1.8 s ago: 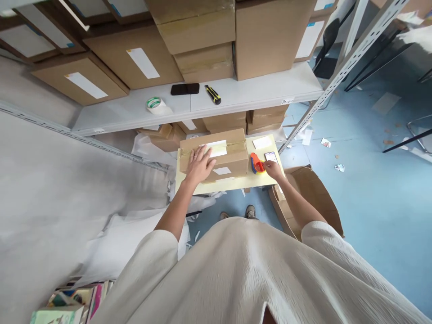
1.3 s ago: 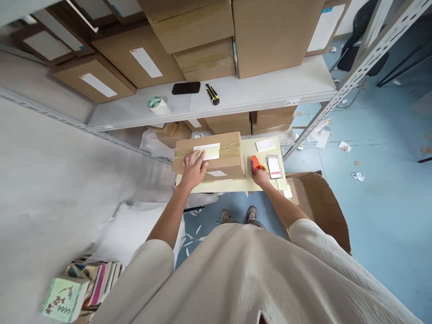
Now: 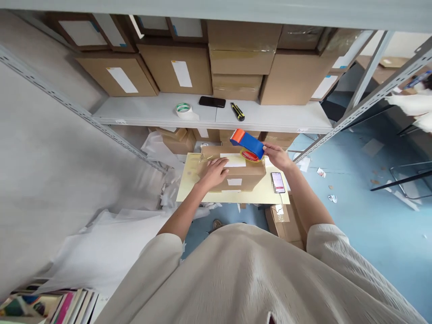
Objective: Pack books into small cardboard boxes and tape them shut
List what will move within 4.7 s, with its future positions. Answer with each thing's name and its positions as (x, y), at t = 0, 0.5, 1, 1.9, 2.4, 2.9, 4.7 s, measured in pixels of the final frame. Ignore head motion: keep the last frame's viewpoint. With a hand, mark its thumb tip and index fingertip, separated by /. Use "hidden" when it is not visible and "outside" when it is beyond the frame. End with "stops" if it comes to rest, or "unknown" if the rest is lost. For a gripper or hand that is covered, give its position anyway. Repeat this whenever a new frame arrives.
blue and orange tape dispenser: (248, 145) (244, 149) (249, 150) (245, 150) (240, 151) (234, 151) (220, 153)
left hand: (226, 170)/(230, 161) (226, 172)/(231, 166) (223, 158)/(225, 153) (227, 147)/(221, 139) (221, 147)/(209, 140) (196, 150)/(182, 147) unknown
right hand: (262, 146)/(257, 148) (252, 142)/(253, 150) (253, 143)/(257, 150) (245, 161)/(250, 150) (242, 162)/(246, 151) (239, 162)/(242, 152) (227, 160)/(229, 152)

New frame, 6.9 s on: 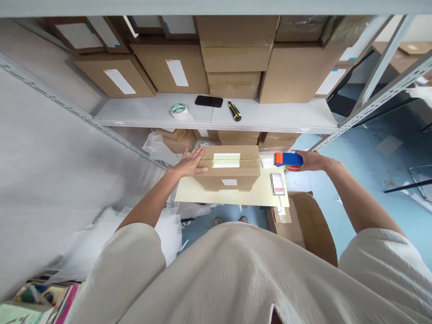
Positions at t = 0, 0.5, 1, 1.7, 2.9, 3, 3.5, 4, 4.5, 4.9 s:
blue and orange tape dispenser: (289, 160) (279, 164) (270, 163) (269, 162) (264, 181) (263, 181) (263, 183) stops
left hand: (207, 168)/(205, 148) (209, 168)/(207, 149) (214, 167)/(207, 150) (214, 167)/(208, 149) (215, 167)/(209, 148) (215, 168)/(209, 148) (216, 167)/(209, 149) (205, 154)/(200, 145) (204, 154)/(198, 141) (207, 171)/(201, 161)
right hand: (288, 170)/(294, 161) (280, 171)/(284, 164) (274, 168)/(276, 159) (275, 165)/(273, 158) (261, 187)/(264, 186) (262, 188)/(264, 187) (265, 179)/(265, 181) (257, 152)/(261, 150) (259, 157)/(266, 146) (254, 174)/(262, 164)

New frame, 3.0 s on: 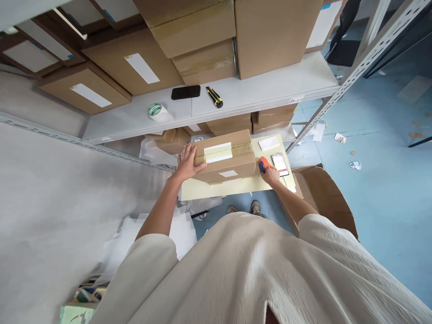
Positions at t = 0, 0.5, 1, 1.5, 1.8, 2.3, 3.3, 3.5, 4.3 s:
left hand: (207, 164)/(196, 145) (207, 163)/(197, 145) (194, 152)/(187, 143) (191, 153)/(182, 140) (201, 168)/(193, 158) (208, 182)/(200, 172) (207, 158)/(202, 150) unknown
right hand: (263, 173)/(265, 171) (264, 163)/(265, 165) (247, 138)/(251, 134) (248, 144)/(254, 129) (248, 162)/(256, 149) (248, 175)/(255, 169) (248, 149)/(250, 145) (245, 148)/(248, 144) (248, 151)/(253, 146)

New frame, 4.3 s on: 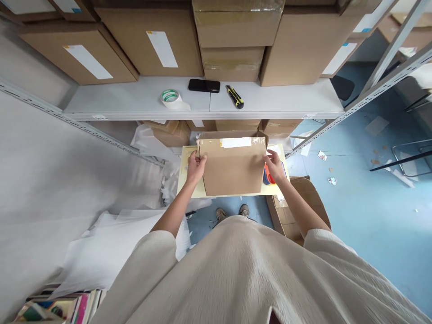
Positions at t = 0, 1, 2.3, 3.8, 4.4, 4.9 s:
yellow book in plastic wrap: (192, 160) (192, 160) (192, 160) (192, 159) (157, 133) (238, 153)
left hand: (204, 155)/(197, 150) (205, 159)/(205, 154) (178, 160)/(178, 157) (190, 166)/(186, 163) (157, 148)/(140, 147) (220, 152)/(222, 148)
right hand: (263, 155)/(265, 151) (275, 149)/(273, 144) (262, 171)/(256, 147) (264, 175)/(259, 153) (261, 171)/(255, 148) (259, 171)/(254, 149)

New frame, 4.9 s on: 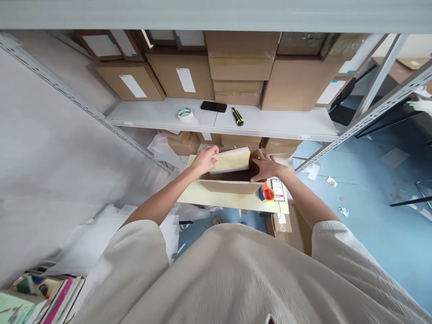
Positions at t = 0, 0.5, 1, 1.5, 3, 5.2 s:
small brown cardboard box with white labels: (231, 171) (231, 170) (231, 171) (234, 174) (221, 167) (226, 171)
blue and orange tape dispenser: (266, 193) (266, 193) (266, 193) (266, 193) (264, 186) (242, 159)
yellow book in plastic wrap: (230, 161) (228, 171) (228, 171) (228, 171) hidden hidden
left hand: (216, 160)/(218, 156) (211, 161)/(209, 157) (212, 180)/(211, 172) (215, 170)/(216, 154) (210, 172)/(211, 162) (228, 153)/(224, 152)
right hand: (250, 182)/(250, 161) (252, 178)/(251, 159) (253, 170)/(252, 167) (255, 174)/(257, 160) (263, 195)/(263, 195) (240, 170)/(246, 161)

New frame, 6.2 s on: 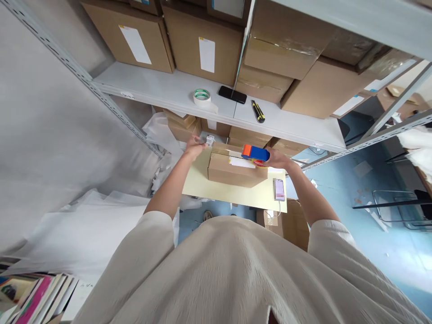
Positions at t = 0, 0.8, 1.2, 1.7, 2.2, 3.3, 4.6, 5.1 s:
blue and orange tape dispenser: (256, 155) (245, 153) (246, 154) (246, 155) (244, 155) (282, 170) (269, 176) (266, 180)
left hand: (207, 146)/(200, 139) (202, 151)/(196, 146) (208, 157)/(205, 152) (209, 157)/(211, 153) (229, 166)/(226, 146) (224, 166)/(220, 148) stops
right hand: (255, 166)/(261, 157) (248, 164)/(253, 154) (248, 163)/(253, 155) (248, 163)/(252, 155) (248, 165)/(251, 156) (285, 180)/(289, 172) (271, 179)/(272, 180) (262, 183)/(264, 185)

